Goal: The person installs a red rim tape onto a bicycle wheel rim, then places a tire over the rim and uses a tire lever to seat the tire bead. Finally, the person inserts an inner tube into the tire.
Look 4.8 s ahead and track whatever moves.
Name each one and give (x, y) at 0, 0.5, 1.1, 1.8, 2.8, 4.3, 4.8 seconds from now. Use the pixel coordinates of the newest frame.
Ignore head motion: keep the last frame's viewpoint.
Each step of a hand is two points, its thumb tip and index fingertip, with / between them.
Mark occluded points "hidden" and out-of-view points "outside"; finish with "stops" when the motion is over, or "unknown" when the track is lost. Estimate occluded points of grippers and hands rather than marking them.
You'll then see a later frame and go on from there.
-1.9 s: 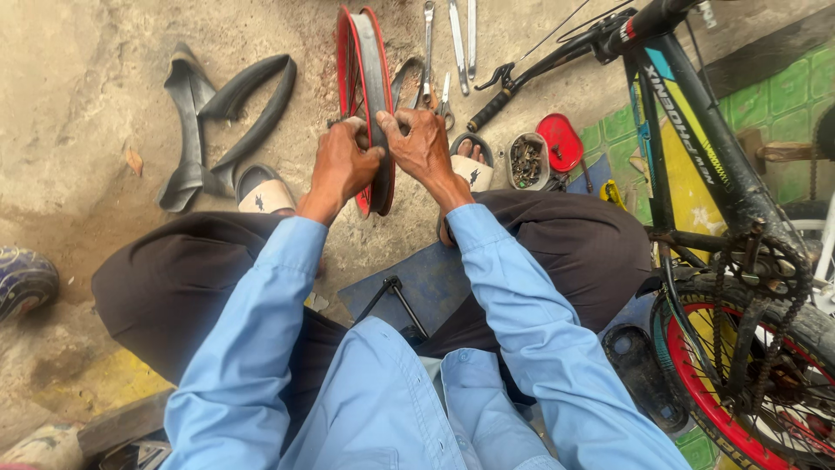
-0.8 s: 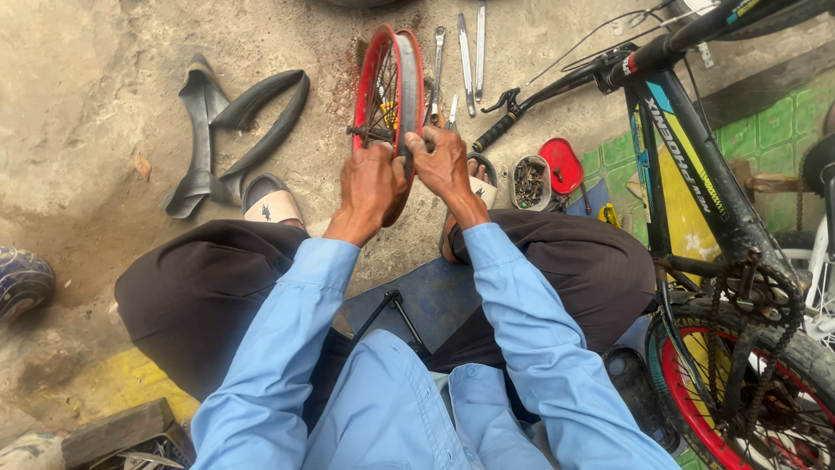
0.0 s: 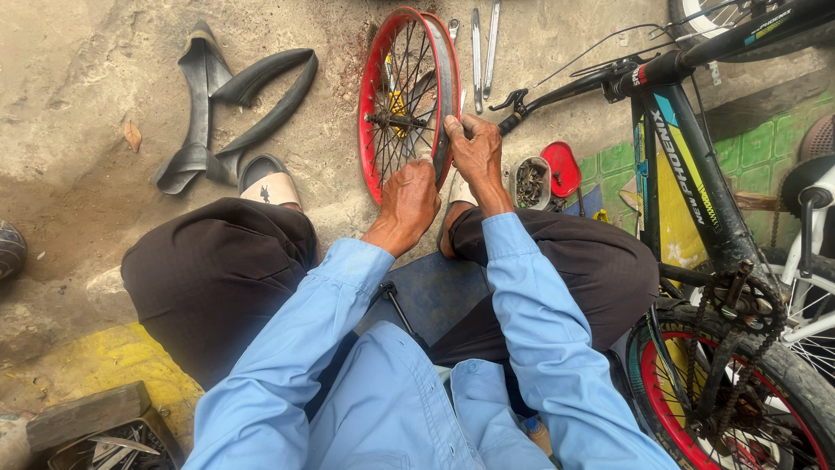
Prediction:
red spoked bicycle wheel rim: (407, 115) (411, 113) (408, 111) (399, 125) (397, 104) outside outside
left hand: (429, 184)/(425, 178) (435, 189)/(430, 182) (482, 434)/(482, 436) (408, 106)/(394, 94) (416, 41)/(422, 60) outside outside
right hand: (450, 117)/(457, 141) (454, 113)/(461, 136) (450, 105)/(461, 129) (416, 141)/(425, 140) (411, 83)/(416, 73) outside (357, 15)/outside

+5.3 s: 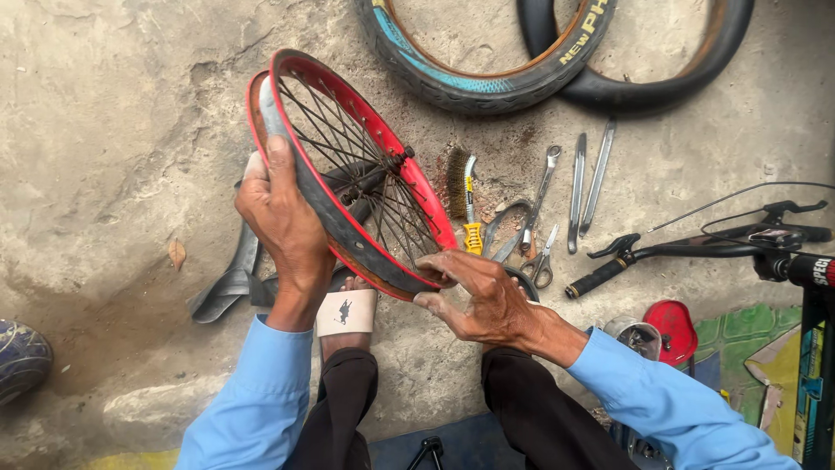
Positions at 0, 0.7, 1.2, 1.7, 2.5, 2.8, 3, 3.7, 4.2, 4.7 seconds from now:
red spoked bicycle wheel rim: (355, 176) (348, 179) (353, 175) (364, 173) (361, 170) (362, 170) (360, 171) (370, 150) (348, 161) (349, 172)
yellow-handled wire brush: (468, 206) (468, 206) (468, 206) (481, 195) (613, 187) (616, 186) (612, 191) (602, 177) stops
left hand: (273, 137)/(304, 159) (232, 156)/(278, 178) (242, 160)/(305, 185) (260, 160)/(311, 183) (268, 155)/(316, 187) (270, 156)/(319, 188) (265, 156)/(314, 186) (252, 156)/(302, 186) (239, 178)/(285, 202) (244, 190)/(280, 213)
right hand: (421, 299)/(418, 263) (435, 297)/(428, 273) (477, 233)/(484, 227) (450, 237)/(481, 238) (579, 209)/(592, 218) (584, 208)/(592, 220) (583, 213)/(593, 227) (500, 125)/(502, 121) (497, 131)/(500, 73) (485, 135)/(488, 72)

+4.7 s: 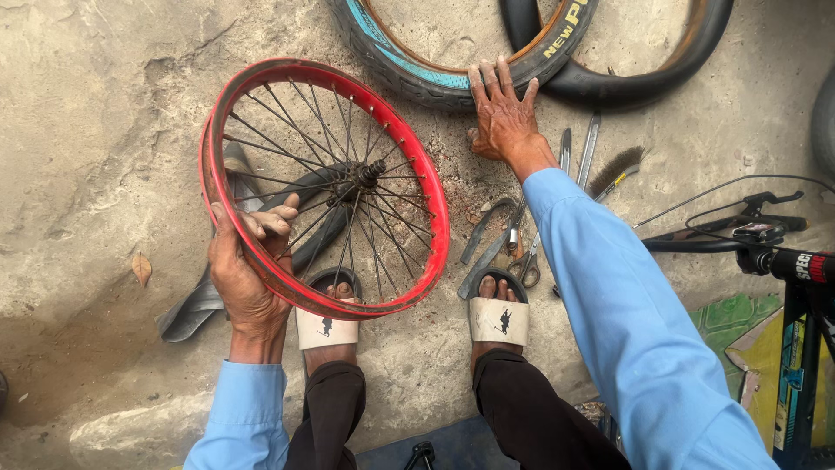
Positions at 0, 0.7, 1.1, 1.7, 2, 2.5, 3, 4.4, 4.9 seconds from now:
red spoked bicycle wheel rim: (329, 187) (317, 187) (316, 186) (347, 181) (354, 177) (354, 177) (356, 180) (341, 185) (344, 191)
black and teal Phoenix tire: (463, 30) (465, 37) (480, 23) (643, 57) (628, 79) (569, 85) (534, 89) (440, 99) (451, 102)
left hand: (214, 211)/(254, 234) (196, 218)/(240, 240) (194, 210)/(247, 231) (234, 194)/(280, 221) (243, 188)/(290, 215) (247, 193)/(293, 220) (254, 196)/(301, 219) (221, 214)/(269, 220) (253, 224)/(266, 220)
right hand: (472, 134)/(474, 68) (472, 131)/(480, 84) (511, 97)/(523, 55) (638, 95)/(639, 64) (614, 130)/(614, 97) (558, 168)/(578, 115) (542, 185)/(559, 136) (483, 229)/(480, 184) (499, 233)/(476, 196)

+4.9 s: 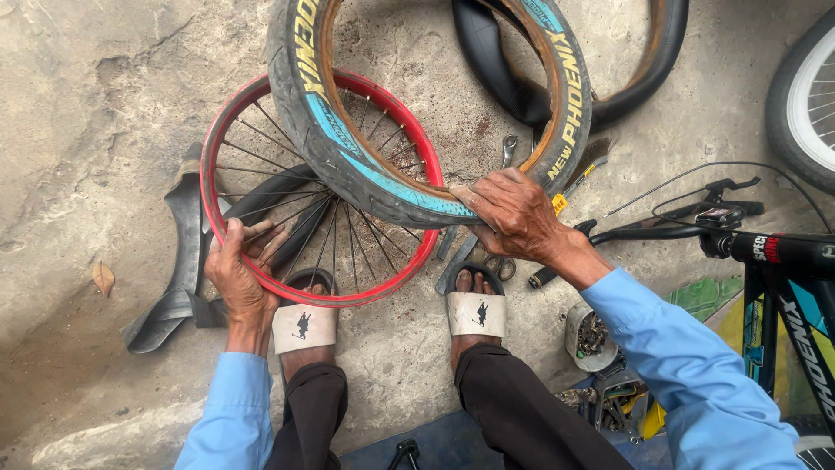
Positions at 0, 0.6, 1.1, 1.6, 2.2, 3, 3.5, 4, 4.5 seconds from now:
red spoked bicycle wheel rim: (324, 187) (352, 159) (358, 161) (360, 156) (357, 162) (360, 171) (366, 175) (358, 179) (356, 179)
black and teal Phoenix tire: (431, 85) (377, 119) (348, 146) (342, 151) (344, 157) (347, 167) (351, 173) (343, 178) (341, 178)
left hand: (232, 222)/(245, 219) (269, 216)/(277, 207) (254, 229)/(283, 210) (256, 227)/(293, 227) (200, 252)/(267, 219) (273, 249)/(271, 248) (277, 259)/(272, 253) (278, 268)/(287, 258) (282, 272)/(286, 262)
right hand: (479, 222)/(456, 186) (447, 249)/(422, 219) (422, 283)/(390, 250) (415, 304)/(384, 257) (410, 313)/(391, 261) (405, 322)/(377, 271) (387, 335)/(375, 275) (390, 329)/(374, 276) (395, 334)/(375, 281)

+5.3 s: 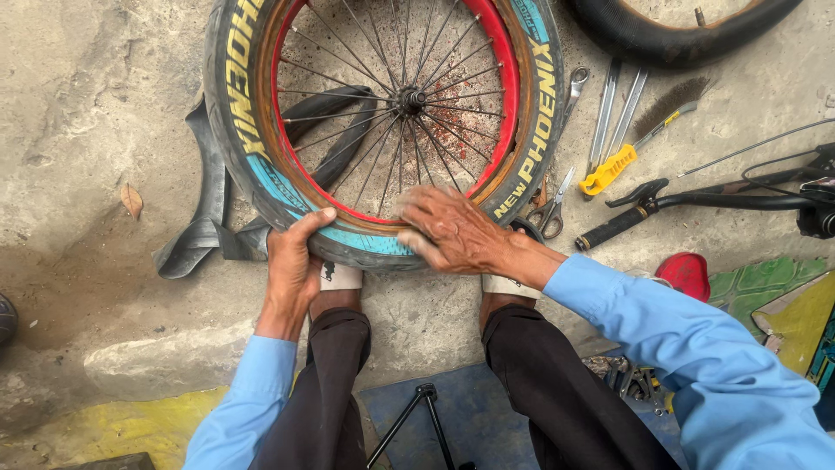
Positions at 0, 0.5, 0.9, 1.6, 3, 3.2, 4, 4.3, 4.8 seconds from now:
left hand: (327, 215)/(323, 205) (286, 168)/(251, 155) (310, 210)/(290, 196) (307, 215)/(299, 197) (334, 226)/(320, 209) (331, 226)/(314, 206) (328, 229)/(311, 208) (328, 229)/(315, 208) (326, 227)/(318, 202)
right hand: (401, 241)/(396, 206) (357, 216)/(345, 172) (353, 222)/(344, 167) (352, 227)/(350, 168) (362, 210)/(357, 189) (364, 227)/(361, 200) (359, 231)/(364, 192) (359, 231)/(368, 189) (365, 228)/(355, 180)

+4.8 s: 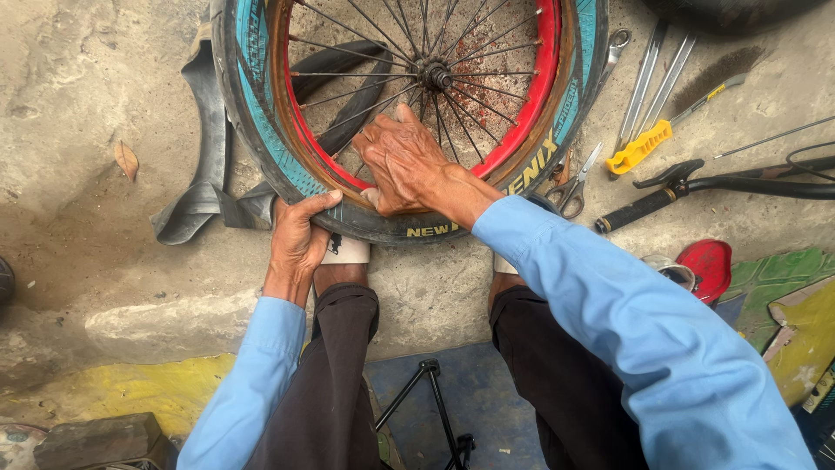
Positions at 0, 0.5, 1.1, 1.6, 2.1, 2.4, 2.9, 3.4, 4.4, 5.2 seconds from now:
red spoked bicycle wheel rim: (428, 76) (425, 77) (421, 73) (422, 74) (423, 70) (421, 59) (416, 54) (416, 50) (433, 34) (432, 34)
black and teal Phoenix tire: (410, 73) (404, 74) (400, 71) (403, 74) (391, 65) (382, 51) (378, 38) (378, 41) (400, 48) (399, 49)
steel tire lever: (669, 81) (669, 81) (669, 81) (669, 81) (669, 81) (669, 81) (669, 81) (669, 81) (678, 84) (658, 110)
left hand: (335, 194)/(327, 168) (311, 159)/(283, 143) (337, 196)/(319, 170) (337, 199)/(323, 167) (333, 186)/(311, 163) (329, 179)/(315, 159) (332, 179)/(316, 153) (332, 174)/(315, 147) (329, 143)/(307, 126) (319, 124)/(299, 111)
right hand: (376, 197)/(367, 146) (407, 192)/(396, 172) (384, 198)/(381, 159) (387, 201)/(384, 158) (397, 186)/(396, 156) (456, 150)/(460, 137) (642, 73)/(644, 83) (637, 85)/(664, 83) (658, 107)/(663, 124) (648, 107)/(630, 99)

